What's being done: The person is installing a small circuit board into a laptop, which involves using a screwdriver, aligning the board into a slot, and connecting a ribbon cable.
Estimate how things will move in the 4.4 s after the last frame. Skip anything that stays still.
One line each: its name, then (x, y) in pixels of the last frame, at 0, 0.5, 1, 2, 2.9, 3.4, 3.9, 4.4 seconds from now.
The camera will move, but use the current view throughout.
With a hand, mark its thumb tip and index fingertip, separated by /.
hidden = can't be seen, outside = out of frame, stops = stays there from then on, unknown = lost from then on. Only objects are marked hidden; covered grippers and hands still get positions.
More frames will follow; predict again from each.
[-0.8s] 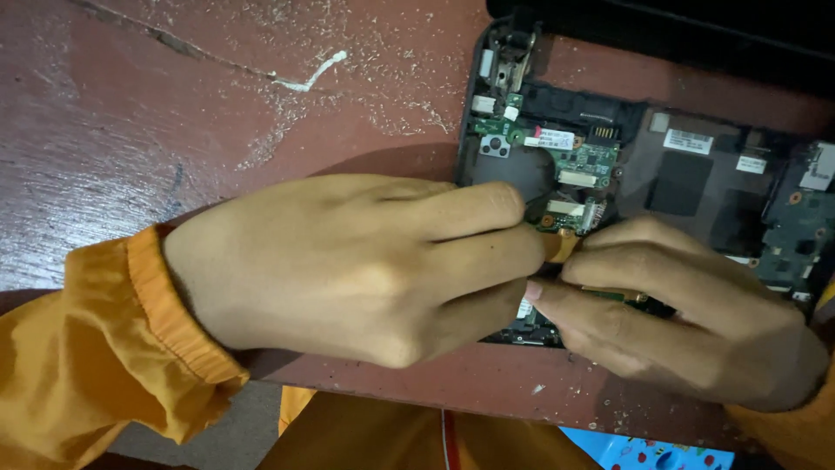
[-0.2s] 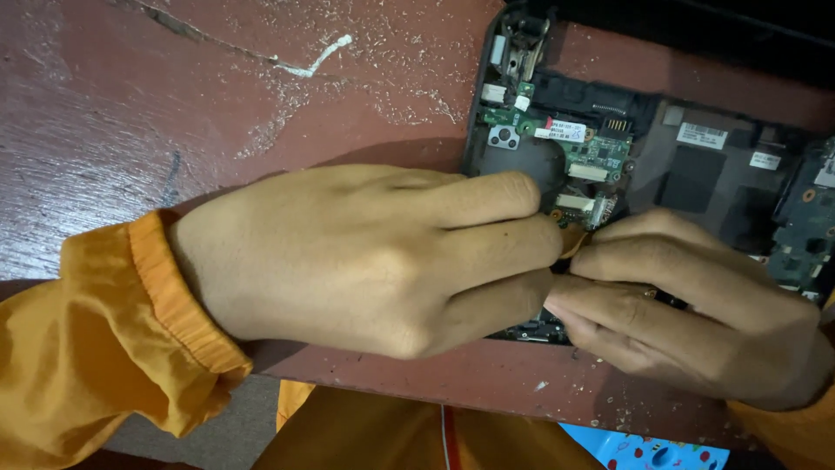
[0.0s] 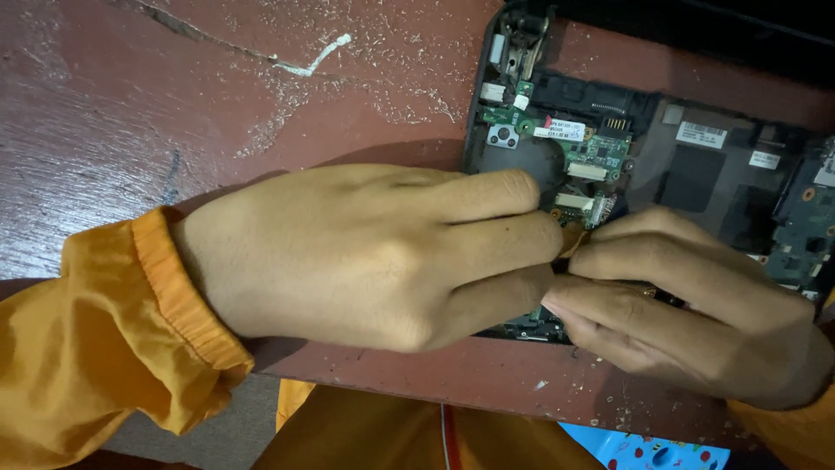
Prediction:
thin black antenna cable: hidden hidden hidden (502, 222) (515, 196) stops
left hand: (535, 265)/(500, 268) (525, 251)/(509, 252) (526, 251)/(508, 250) (519, 250)/(538, 252) (503, 246)/(501, 244) (516, 248)/(487, 294) (510, 236)/(508, 285) (512, 233)/(495, 284)
right hand: (550, 315)/(537, 269) (566, 312)/(543, 284) (569, 317)/(540, 286) (551, 299)/(547, 270) (541, 293)/(534, 261) (583, 310)/(554, 260) (573, 319)/(561, 275) (578, 312)/(552, 267)

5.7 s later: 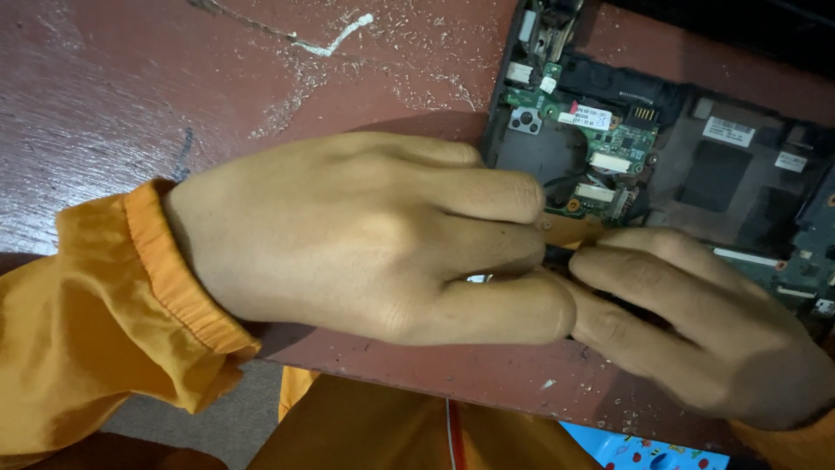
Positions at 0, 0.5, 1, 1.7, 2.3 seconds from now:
thin black antenna cable: (548, 185) (549, 183) (547, 183) (543, 200) (539, 215)
left hand: (543, 240)/(538, 291) (545, 240)/(538, 286) (539, 228)/(508, 290) (551, 250)/(529, 266) (511, 266)/(485, 281)
right hand: (585, 325)/(570, 282) (583, 329)/(573, 281) (580, 323)/(584, 295) (576, 312)/(567, 278) (565, 282)/(543, 260)

